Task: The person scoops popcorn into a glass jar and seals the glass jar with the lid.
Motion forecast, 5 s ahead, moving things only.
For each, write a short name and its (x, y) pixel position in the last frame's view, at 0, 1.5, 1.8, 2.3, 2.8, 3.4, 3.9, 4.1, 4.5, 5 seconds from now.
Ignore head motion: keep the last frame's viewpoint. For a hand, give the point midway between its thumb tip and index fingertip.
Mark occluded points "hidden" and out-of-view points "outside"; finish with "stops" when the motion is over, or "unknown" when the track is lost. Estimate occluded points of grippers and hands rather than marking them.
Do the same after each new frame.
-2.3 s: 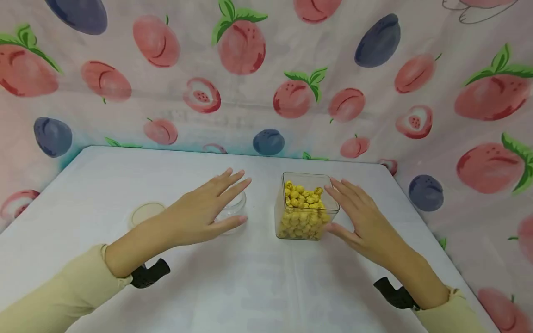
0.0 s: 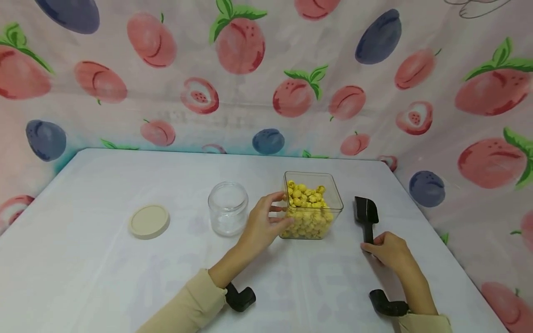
black plastic scoop: (367, 217) (390, 188) (401, 187) (375, 183) (350, 192) (338, 194) stops
right hand: (371, 245) (416, 179) (429, 173) (405, 169) (373, 177) (361, 173) stops

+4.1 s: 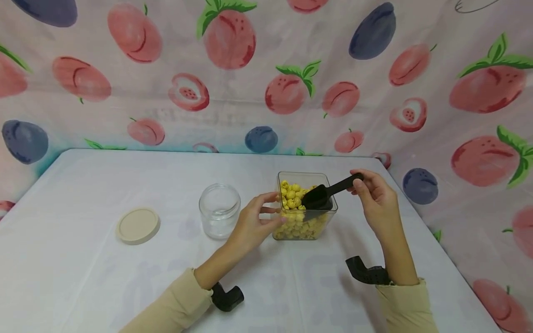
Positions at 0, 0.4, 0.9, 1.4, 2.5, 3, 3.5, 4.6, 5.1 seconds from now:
black plastic scoop: (325, 194) (324, 195) (325, 194) (326, 193) (323, 198) (322, 199) (322, 197) (313, 197) (316, 196)
right hand: (353, 176) (351, 177) (353, 176) (354, 175) (352, 185) (351, 190) (354, 191) (340, 188) (347, 190)

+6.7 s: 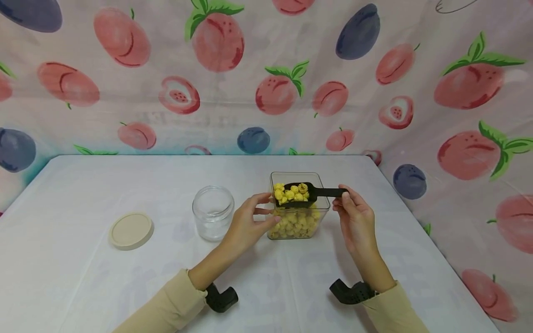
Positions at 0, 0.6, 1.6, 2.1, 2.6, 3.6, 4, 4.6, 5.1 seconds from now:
black plastic scoop: (312, 192) (316, 191) (313, 189) (316, 187) (321, 186) (308, 174) (295, 172) (278, 171) (266, 173)
left hand: (278, 205) (277, 205) (277, 205) (277, 205) (277, 206) (269, 208) (248, 214) (198, 206) (200, 207)
right hand: (341, 188) (345, 187) (341, 185) (343, 184) (350, 184) (339, 171) (328, 168) (312, 167) (300, 166)

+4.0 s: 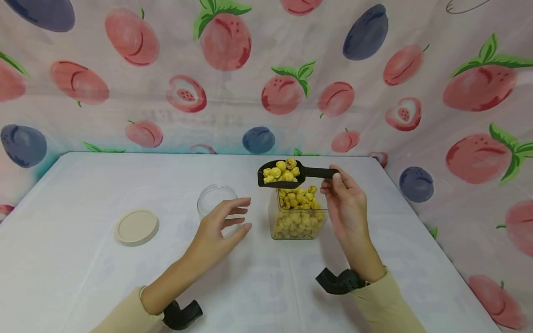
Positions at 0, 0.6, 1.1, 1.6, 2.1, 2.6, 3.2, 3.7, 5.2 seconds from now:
black plastic scoop: (300, 172) (283, 171) (271, 173) (266, 173) (260, 174) (255, 177) (253, 181) (251, 182) (254, 176)
left hand: (252, 213) (203, 204) (205, 205) stops
right hand: (333, 168) (317, 167) (305, 167) (299, 166) (292, 166) (286, 167) (285, 168) (283, 167) (287, 161)

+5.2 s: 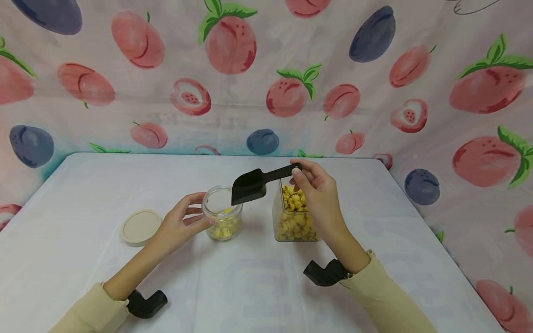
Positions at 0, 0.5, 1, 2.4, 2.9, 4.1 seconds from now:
black plastic scoop: (261, 180) (282, 177) (301, 175) (336, 175) (339, 182) (334, 188)
left hand: (214, 206) (215, 209) (214, 209) (282, 203) (286, 204) (287, 205)
right hand: (293, 165) (321, 166) (341, 166) (373, 162) (367, 165) (356, 170)

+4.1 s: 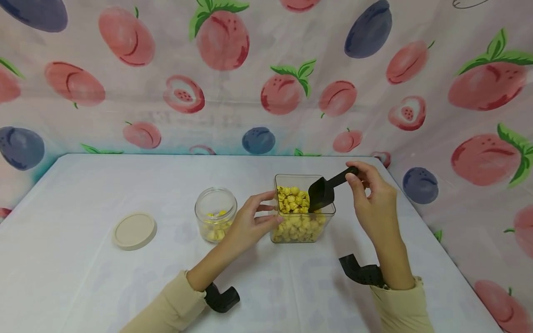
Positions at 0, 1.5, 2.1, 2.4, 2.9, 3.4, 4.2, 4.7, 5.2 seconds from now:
black plastic scoop: (328, 188) (315, 185) (317, 184) (310, 189) (310, 188) (305, 188) (306, 188) (303, 188) (307, 186)
right hand: (350, 169) (341, 169) (346, 167) (337, 171) (336, 171) (331, 173) (333, 172) (331, 173) (336, 171)

